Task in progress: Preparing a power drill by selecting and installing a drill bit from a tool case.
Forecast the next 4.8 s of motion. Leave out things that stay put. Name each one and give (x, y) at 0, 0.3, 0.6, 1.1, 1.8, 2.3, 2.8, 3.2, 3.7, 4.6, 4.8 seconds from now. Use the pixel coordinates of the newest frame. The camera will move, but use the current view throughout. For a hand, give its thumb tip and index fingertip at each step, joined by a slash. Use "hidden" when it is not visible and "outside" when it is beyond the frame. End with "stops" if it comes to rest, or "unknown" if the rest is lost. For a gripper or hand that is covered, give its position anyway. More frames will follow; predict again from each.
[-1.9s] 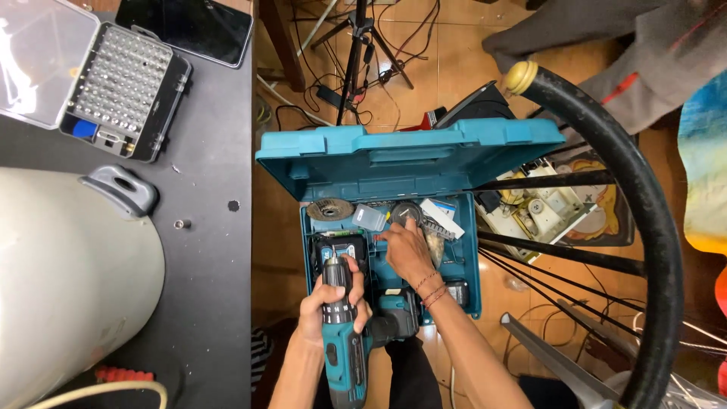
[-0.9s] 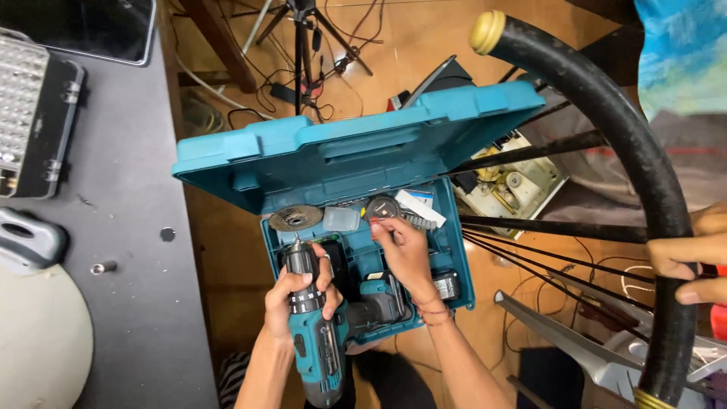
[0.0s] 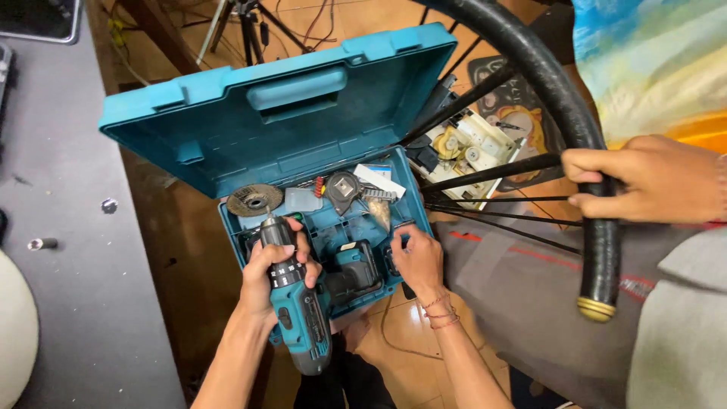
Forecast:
teal and black cordless drill: (302, 309) (306, 311) (306, 315) (307, 311) (302, 298) (311, 301) (346, 219) (343, 214) (333, 205) stops
round grinding disc: (254, 199) (254, 199) (254, 199) (254, 199) (254, 199) (254, 199) (254, 199) (254, 199) (250, 207) (264, 206) (265, 209)
left hand: (292, 253)/(299, 226) (297, 255)/(304, 227) (295, 258)/(301, 229) (299, 256)/(304, 229) (282, 233)/(287, 223) (295, 238)/(303, 219) (315, 262)/(298, 243) (295, 267)/(283, 252) (269, 259)/(261, 246) (287, 289)/(277, 265) (289, 291)/(279, 264)
right hand: (397, 237)/(395, 237) (404, 233)/(398, 223) (399, 233)/(399, 228) (400, 236)/(395, 232) (339, 299)/(310, 249) (334, 293)/(327, 276) (353, 239)/(371, 217) (354, 237)/(370, 201) (262, 203)/(261, 194) (266, 202)/(269, 204) (270, 202)/(270, 197)

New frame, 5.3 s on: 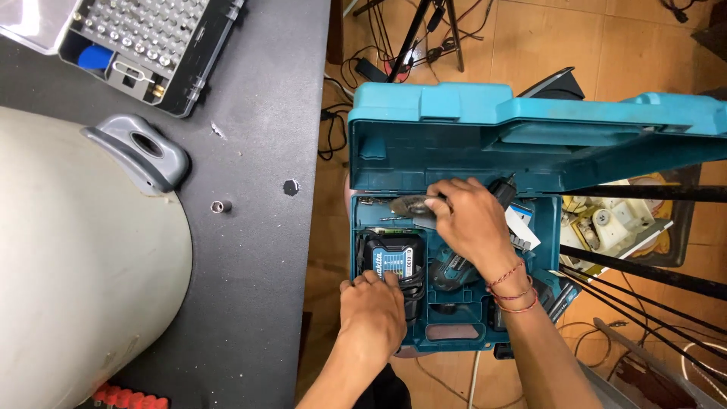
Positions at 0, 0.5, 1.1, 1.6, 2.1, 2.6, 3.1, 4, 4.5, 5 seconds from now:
round grinding disc: (415, 206) (396, 211) (400, 220) (401, 202) stops
black battery charger with cord: (393, 261) (393, 261) (393, 261) (393, 261) (393, 261) (388, 268) (382, 274) (394, 291) (399, 273) (404, 265)
left hand: (394, 311)/(385, 279) (394, 311)/(384, 283) (395, 314)/(385, 280) (392, 308)/(385, 278) (371, 326)/(377, 279) (356, 299)/(365, 281) (331, 287)/(339, 265) (374, 325)/(364, 270) (368, 298)/(374, 252) (369, 279)/(380, 237)
right hand: (433, 201)/(432, 198) (416, 206)/(415, 207) (423, 240)/(416, 236) (412, 201)/(410, 197) (422, 244)/(414, 230) (388, 325)/(400, 245) (390, 326)/(393, 236) (380, 336)/(382, 297) (382, 318)/(390, 263) (383, 270)/(398, 246)

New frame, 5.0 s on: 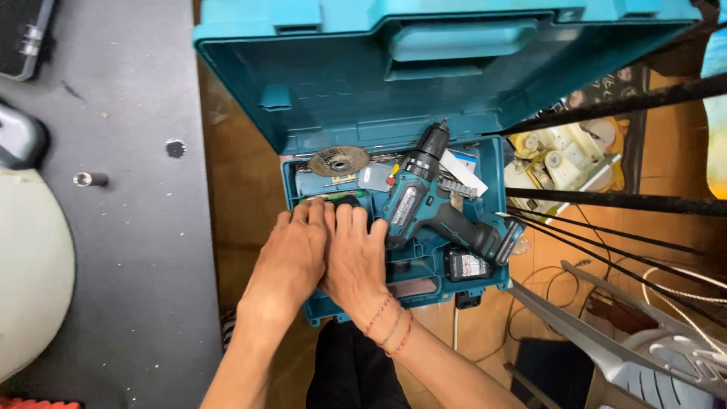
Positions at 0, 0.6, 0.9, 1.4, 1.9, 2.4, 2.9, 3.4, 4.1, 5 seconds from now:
teal and black cordless drill: (419, 202) (419, 202) (419, 202) (412, 206) (401, 224) (370, 224) (370, 234) (362, 251) (367, 254) (372, 256)
black battery charger with cord: (335, 224) (331, 225) (349, 225) (358, 214) stops
dark grey tape measure: hidden hidden hidden hidden (424, 170) (424, 170) (422, 170) (416, 173) (414, 173) (468, 175)
left hand: (310, 247)/(318, 202) (304, 264)/(317, 215) (324, 247)/(343, 205) (349, 255)/(361, 222) (396, 234)/(379, 189) (353, 244)/(364, 196) (338, 258)/(355, 200) (327, 277)/(350, 225) (324, 279)/(354, 228) (362, 253)/(352, 219)
right hand: (320, 234)/(332, 206) (350, 231)/(351, 194) (369, 232)/(383, 186) (427, 226)/(451, 198) (399, 258)/(432, 253) (361, 261)/(393, 240) (419, 200)/(441, 160) (411, 203)/(429, 153) (418, 180)/(433, 185) (471, 184)/(482, 192)

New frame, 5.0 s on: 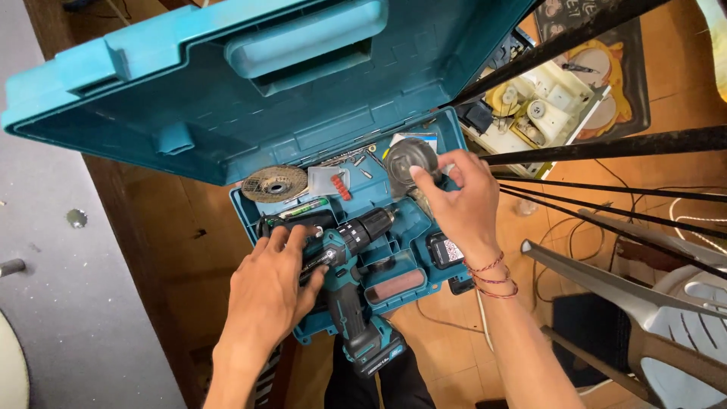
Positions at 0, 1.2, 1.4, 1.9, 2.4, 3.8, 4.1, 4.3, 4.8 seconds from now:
dark grey tape measure: (411, 162) (343, 187) stops
flat white strip: hidden (414, 150) (410, 155) (409, 156) (403, 165) (443, 146) (431, 159) (429, 157) (396, 159)
small blue and white box: (418, 141) (418, 141) (418, 141) (411, 141) (406, 153) (368, 163) stops
grey ribbed bit holder: (417, 171) (417, 171) (412, 167) (410, 169) (408, 172) (372, 185) stops
left hand: (322, 268)/(306, 235) (316, 250)/(306, 227) (315, 251)/(306, 227) (317, 253)/(307, 228) stops
right hand: (417, 170)/(434, 176) (408, 180)/(431, 149) (409, 173)/(430, 153) (402, 184)/(424, 130) (405, 183)/(423, 151) (436, 162)/(445, 148) (436, 173)/(445, 167) (437, 170)/(451, 178) (395, 175)/(408, 179)

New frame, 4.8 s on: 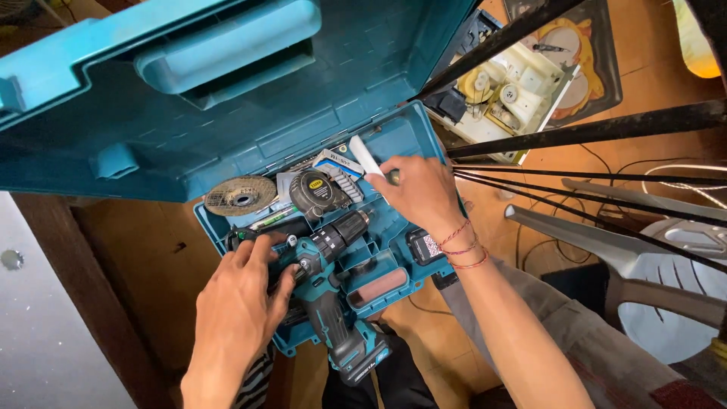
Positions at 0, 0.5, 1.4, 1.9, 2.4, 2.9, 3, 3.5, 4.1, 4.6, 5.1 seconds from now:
teal and black cordless drill: (315, 276) (313, 283) (273, 310) (273, 310) (273, 310) (301, 282) stops
small metal socket bit: hidden (393, 201) (327, 270) (290, 266) (282, 243) (287, 248) (287, 247) (307, 265) (305, 270) (292, 254) (282, 244)
left hand: (293, 269)/(279, 242) (297, 267)/(289, 242) (325, 281)/(342, 258) (288, 255)/(289, 246) (276, 251)/(280, 233) (267, 263)/(287, 241) (267, 262)/(286, 241) (297, 268)/(307, 262) (308, 279)/(309, 263) (292, 263)/(296, 253) (281, 252)/(271, 259)
right hand: (366, 176)/(382, 179) (393, 213)/(389, 196) (344, 272)/(338, 237) (338, 252)/(337, 237) (346, 249)/(372, 214) (333, 255)/(367, 217) (334, 256)/(367, 216) (314, 273)/(314, 265) (319, 284)/(313, 265) (299, 299)/(304, 251) (282, 307)/(296, 244)

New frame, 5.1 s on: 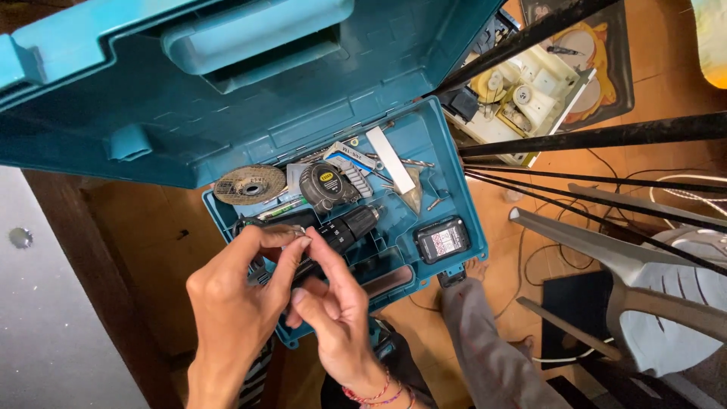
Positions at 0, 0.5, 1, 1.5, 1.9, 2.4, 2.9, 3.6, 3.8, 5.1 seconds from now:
dark grey tape measure: (326, 184) (326, 184) (326, 184) (326, 184) (326, 184) (326, 184) (326, 184) (320, 177) (359, 165) hidden
small metal socket bit: (300, 231) (304, 235) (332, 248) (364, 244) (351, 258) (329, 237) (315, 234) (277, 229) (271, 229) (282, 227)
left hand: (300, 239)/(290, 245) (306, 245)/(300, 242) (322, 251)/(314, 242) (308, 252)/(307, 240) (345, 273)/(352, 241) (327, 248)/(324, 234) (315, 244)/(311, 228) (278, 238)/(279, 219) (273, 235)/(273, 217) (284, 236)/(283, 218)
right hand: (297, 294)/(312, 232) (309, 289)/(314, 225) (333, 258)/(329, 238) (357, 251)/(362, 242) (346, 263)/(354, 245) (349, 244)/(341, 241) (330, 258)/(324, 226) (308, 195)/(324, 166) (366, 173)/(375, 145) (360, 180)/(353, 153)

